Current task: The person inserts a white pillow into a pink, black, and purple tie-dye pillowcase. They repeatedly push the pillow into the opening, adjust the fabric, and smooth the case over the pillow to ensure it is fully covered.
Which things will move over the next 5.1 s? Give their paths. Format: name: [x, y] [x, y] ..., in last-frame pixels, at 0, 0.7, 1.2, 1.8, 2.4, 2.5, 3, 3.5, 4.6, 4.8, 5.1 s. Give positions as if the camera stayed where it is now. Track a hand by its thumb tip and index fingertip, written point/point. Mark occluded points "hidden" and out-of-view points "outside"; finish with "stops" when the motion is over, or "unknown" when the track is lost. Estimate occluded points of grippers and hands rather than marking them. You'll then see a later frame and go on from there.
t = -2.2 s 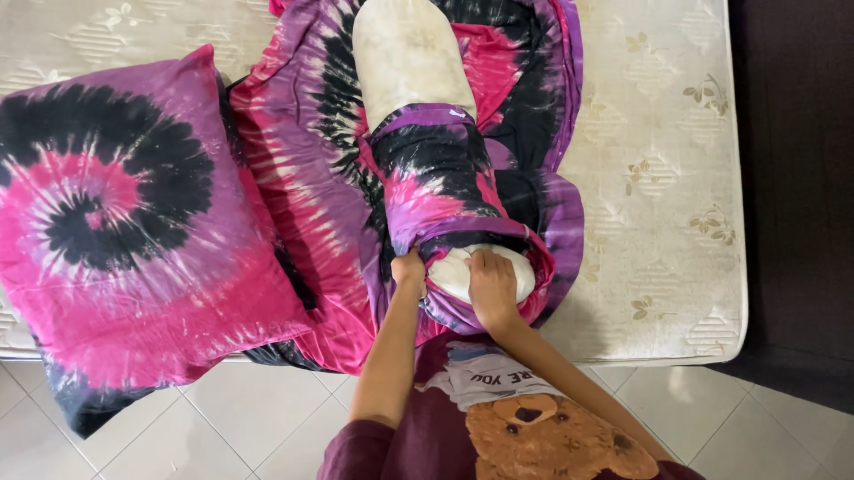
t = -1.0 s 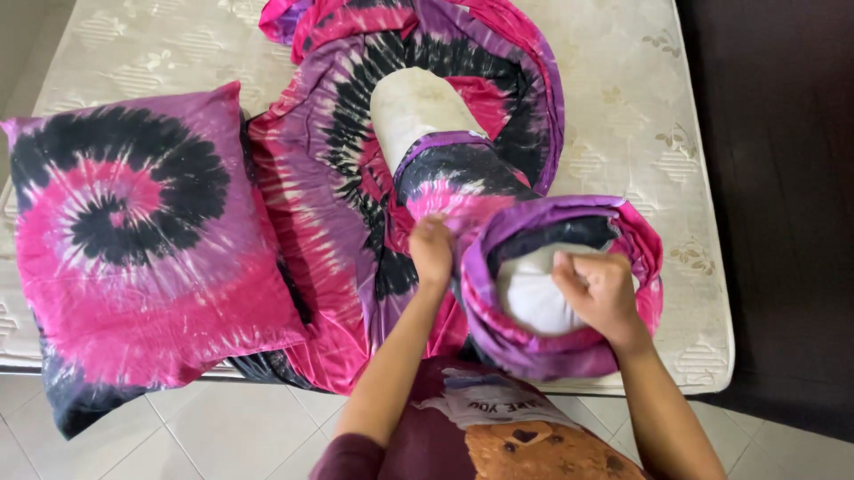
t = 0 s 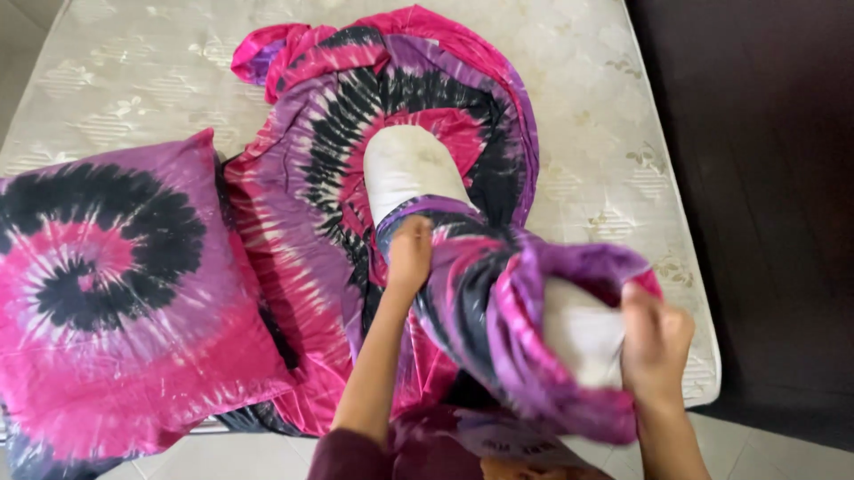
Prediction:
white bolster pillow: [411, 169] [400, 153] [412, 176] [402, 179] [418, 172] [423, 169] [409, 187] [428, 190] [306, 358] [320, 347] [373, 323]
tie-dye bolster pillowcase: [494, 300] [495, 266] [410, 273] [411, 315] [467, 318] [479, 309] [483, 335] [527, 328] [515, 331] [521, 312] [534, 225]
left hand: [427, 233]/[425, 229] [439, 317]/[441, 329] [510, 359]/[477, 297] [412, 379]/[410, 396] [467, 454]/outside [494, 433]/[488, 455] [526, 474]/outside [479, 260]/[466, 245] [388, 342]/[371, 334] [395, 322]/[391, 334] [427, 330]/[429, 341]
right hand: [626, 294]/[621, 333] [693, 229]/[669, 224] [476, 250]/[475, 251] [504, 316]/[496, 323] [526, 261]/[530, 271] [535, 255]/[535, 262] [583, 401]/[579, 419] [623, 394]/[636, 409] [526, 327]/[536, 326] [544, 280]/[547, 280] [558, 229]/[574, 218]

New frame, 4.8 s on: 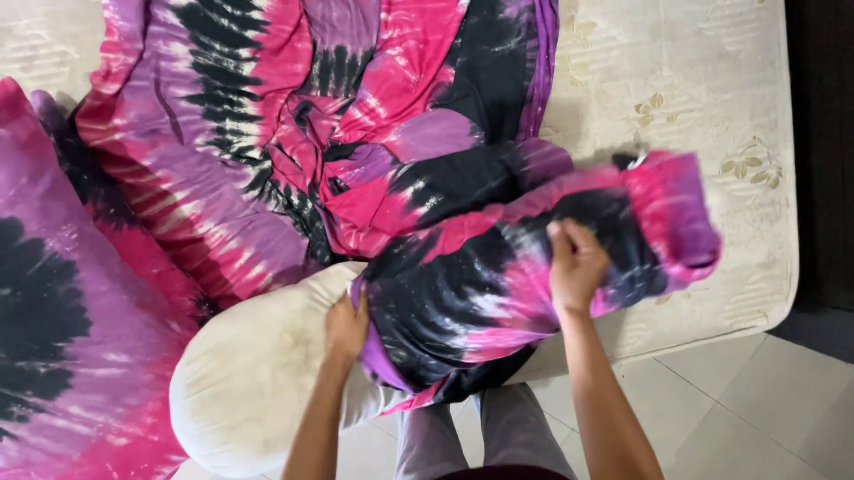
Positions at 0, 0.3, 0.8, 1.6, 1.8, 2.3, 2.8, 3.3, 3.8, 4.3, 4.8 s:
white bolster pillow: [274, 373] [334, 329] [342, 325] [388, 352] [350, 360] [394, 321] [413, 328] [357, 344] [337, 393] [355, 354] [354, 320]
tie-dye bolster pillowcase: [527, 273] [544, 151] [506, 144] [527, 128] [488, 161] [549, 125] [553, 141] [493, 157] [516, 206] [517, 173] [488, 159]
left hand: [368, 298]/[368, 307] [409, 306]/[413, 316] [319, 328]/[273, 332] [410, 414]/[392, 435] [404, 396]/[394, 403] [426, 409]/[420, 405] [373, 308]/[353, 330] [310, 339]/[320, 366] [398, 389]/[397, 381] [313, 354]/[280, 359] [322, 370]/[347, 358]
right hand: [559, 232]/[563, 230] [582, 158]/[610, 139] [421, 309]/[424, 288] [420, 241]/[440, 254] [357, 327]/[377, 346] [477, 313]/[488, 301] [484, 279]/[482, 264] [395, 321]/[408, 322] [357, 350]/[372, 348] [469, 341]/[480, 327] [405, 359]/[415, 368]

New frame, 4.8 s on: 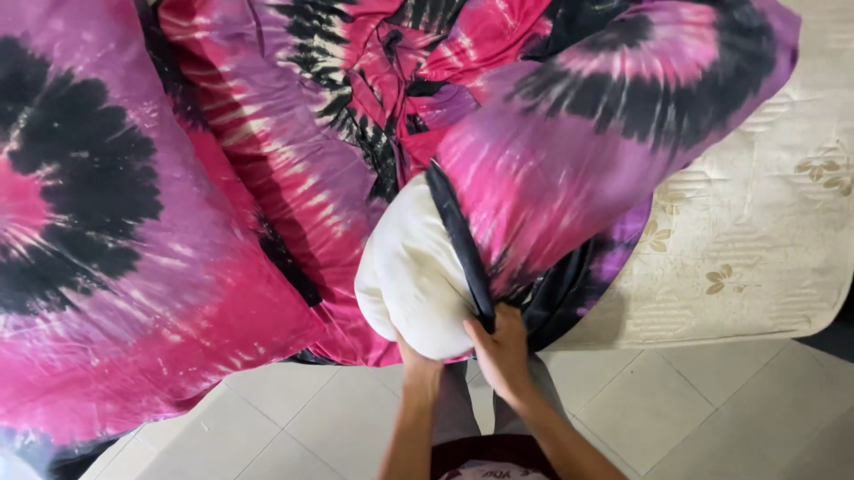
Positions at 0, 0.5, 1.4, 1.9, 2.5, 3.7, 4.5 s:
white bolster pillow: [416, 277] [456, 286] [488, 309] [498, 321] [474, 327] [470, 320] [459, 312]
tie-dye bolster pillowcase: [600, 127] [631, 95] [652, 116] [660, 135] [663, 200] [568, 96] [553, 95]
left hand: [385, 321]/[402, 315] [447, 352]/[430, 332] [458, 383]/[444, 371] [463, 387]/[460, 384] [457, 357]/[457, 344] [426, 365]/[456, 350] [417, 364]/[442, 350]
right hand: [477, 319]/[485, 330] [508, 213]/[530, 209] [529, 211]/[545, 211] [534, 211]/[547, 208] [499, 289]/[506, 292] [552, 247]/[552, 246] [563, 264]/[567, 249]

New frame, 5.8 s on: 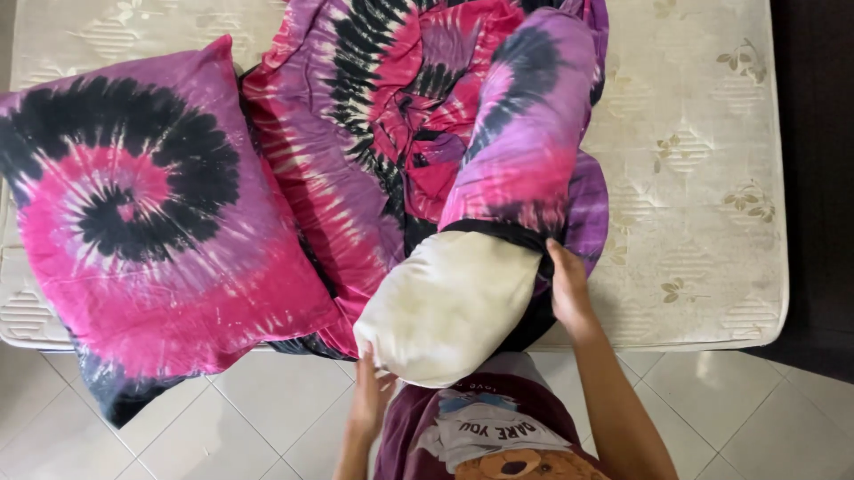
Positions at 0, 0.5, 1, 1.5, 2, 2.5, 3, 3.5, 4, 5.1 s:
white bolster pillow: [447, 307] [464, 308] [461, 323] [429, 329] [456, 317] [496, 336] [502, 342] [464, 352] [458, 335] [468, 355]
tie-dye bolster pillowcase: [523, 133] [484, 123] [461, 139] [467, 166] [483, 139] [507, 138] [513, 157] [491, 176] [467, 164] [487, 181]
left hand: [380, 353]/[377, 365] [430, 336]/[442, 331] [446, 356]/[434, 339] [454, 350]/[451, 337] [482, 368]/[477, 368] [491, 268]/[504, 253] [492, 285]/[489, 272] [437, 305]/[418, 303] [432, 355]/[404, 336] [451, 350]/[422, 324]
right hand: [551, 248]/[539, 245] [506, 244]/[509, 232] [487, 275]/[494, 259] [444, 319]/[453, 320] [467, 279]/[489, 274] [532, 298]/[531, 273] [539, 295]/[557, 293] [504, 323]/[498, 307] [515, 293]/[508, 272] [493, 333]/[498, 343]

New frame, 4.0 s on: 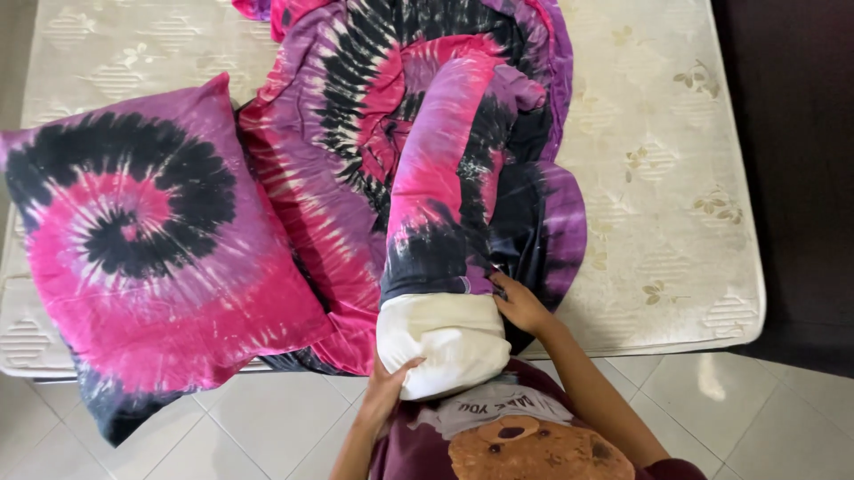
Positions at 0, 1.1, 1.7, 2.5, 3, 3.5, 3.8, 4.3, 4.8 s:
white bolster pillow: [443, 340] [452, 357] [450, 343] [435, 337] [426, 351] [430, 357] [461, 352] [473, 354] [472, 347]
tie-dye bolster pillowcase: [447, 180] [460, 188] [450, 188] [443, 185] [443, 195] [455, 192] [468, 194] stops
left hand: [418, 359]/[392, 344] [435, 352]/[408, 329] [487, 373]/[446, 316] [431, 332]/[408, 330] [385, 335]/[380, 332] [391, 339]/[386, 333] [436, 348]/[429, 336] [442, 348]/[424, 331] [448, 349]/[436, 333]
right hand: [497, 298]/[490, 280] [472, 328]/[477, 338] [484, 277]/[492, 294] [485, 293]/[488, 306] [474, 317]/[472, 301] [439, 330]/[444, 324] [475, 294]/[465, 275] [487, 254]/[475, 233] [482, 229]/[483, 224]

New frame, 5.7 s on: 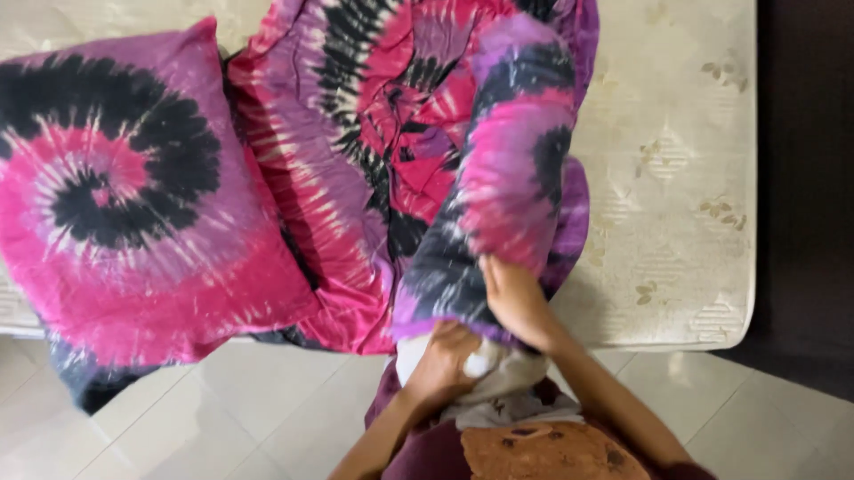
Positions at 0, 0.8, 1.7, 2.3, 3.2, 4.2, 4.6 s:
white bolster pillow: [487, 367] [461, 339] [414, 318] [496, 292] [488, 345] [499, 309] [471, 271]
tie-dye bolster pillowcase: [496, 193] [504, 186] [513, 180] [529, 160] [527, 193] [522, 168] [527, 155]
left hand: [485, 367]/[478, 358] [464, 367]/[391, 312] [460, 309]/[446, 284] [515, 298]/[471, 261] [477, 333]/[473, 326] [467, 269]/[457, 268] [432, 230]/[429, 235]
right hand: [486, 262]/[492, 279] [526, 319]/[511, 310] [488, 309]/[486, 313] [572, 262]/[566, 265] [538, 326]/[548, 328] [558, 288]/[570, 272] [531, 301]/[522, 295]

